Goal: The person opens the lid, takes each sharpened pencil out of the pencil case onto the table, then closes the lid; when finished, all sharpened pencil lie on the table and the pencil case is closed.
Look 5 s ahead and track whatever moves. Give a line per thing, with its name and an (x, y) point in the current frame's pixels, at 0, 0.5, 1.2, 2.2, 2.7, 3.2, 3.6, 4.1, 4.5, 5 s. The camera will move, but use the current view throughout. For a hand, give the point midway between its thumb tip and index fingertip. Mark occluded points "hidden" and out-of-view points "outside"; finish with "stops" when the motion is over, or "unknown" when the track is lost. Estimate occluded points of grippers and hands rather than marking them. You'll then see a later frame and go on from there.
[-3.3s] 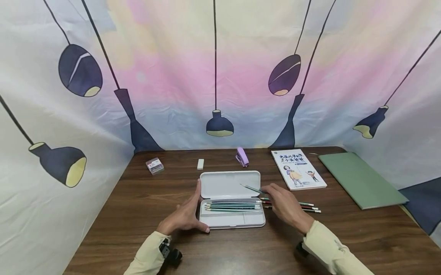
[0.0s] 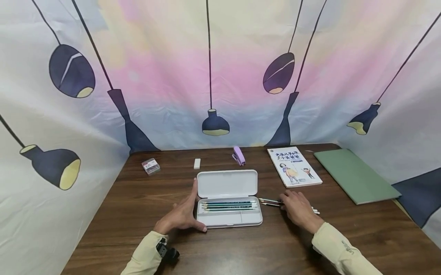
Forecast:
teal green pencil: (279, 202) (283, 204) (277, 192) (229, 195) (227, 200) stops
red pencil: (274, 202) (274, 202) (274, 202) (274, 202) (274, 202) (274, 202) (274, 202) (286, 203) (291, 205) (294, 200)
right hand: (276, 204) (279, 206) (271, 193) (223, 196) (221, 201) (231, 196) (262, 196) (281, 207) (287, 209) (291, 205)

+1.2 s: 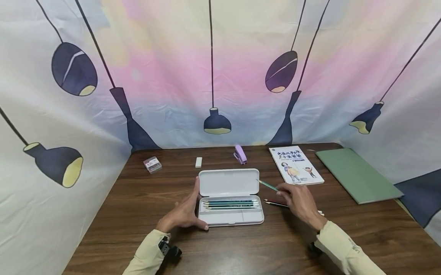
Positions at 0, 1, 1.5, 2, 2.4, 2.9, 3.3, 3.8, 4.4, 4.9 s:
teal green pencil: (279, 191) (231, 194) (229, 199) (231, 200) (231, 200) (231, 200) (231, 200) (231, 200) (231, 200) hidden
red pencil: (283, 205) (283, 205) (283, 205) (283, 205) (283, 205) (289, 202) (293, 204) (296, 199) (259, 183) (235, 195)
right hand: (273, 192) (225, 195) (222, 200) (232, 194) (264, 195) (283, 206) (289, 208) (292, 204) (254, 186) (231, 196)

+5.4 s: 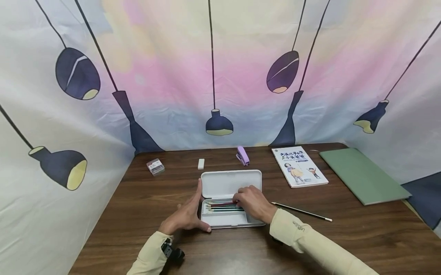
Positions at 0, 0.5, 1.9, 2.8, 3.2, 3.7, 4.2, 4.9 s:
black pencil: (302, 212) (302, 212) (302, 210) (268, 189) (240, 191) (234, 200) (234, 202) (233, 203)
right hand: (230, 206) (236, 203) (303, 213) (271, 193) (243, 194) (239, 201) (245, 202) (245, 201)

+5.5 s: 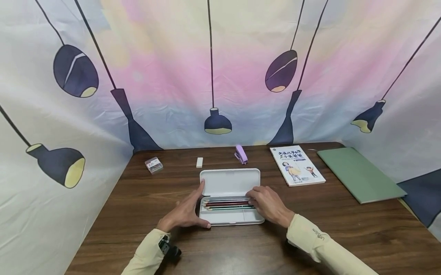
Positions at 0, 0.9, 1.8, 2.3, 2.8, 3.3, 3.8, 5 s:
red pencil: (231, 205) (230, 205) (236, 199) (257, 190) (291, 196) (294, 202) (292, 202) (287, 198)
right hand: (243, 200) (238, 203) (247, 197) (268, 193) (304, 202) (307, 207) (297, 201) (237, 199)

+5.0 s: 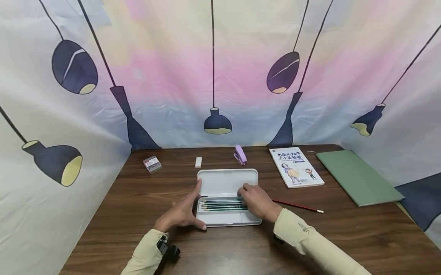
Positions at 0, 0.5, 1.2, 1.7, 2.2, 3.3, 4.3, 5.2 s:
black pencil: (229, 201) (228, 200) (228, 197) (258, 180) (287, 194) (290, 202) stops
right hand: (236, 200) (239, 203) (241, 201) (278, 193) (306, 207) (295, 202) (239, 203) (242, 199)

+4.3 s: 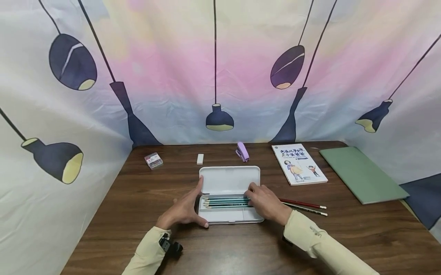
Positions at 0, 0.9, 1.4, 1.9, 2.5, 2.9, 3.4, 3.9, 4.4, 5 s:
teal green pencil: (232, 199) (235, 199) (255, 193) (286, 207) (292, 212) (293, 212) (308, 222) stops
right hand: (242, 201) (245, 197) (263, 194) (297, 211) (307, 218) (307, 218) (290, 209) (247, 196) (241, 200) (240, 203)

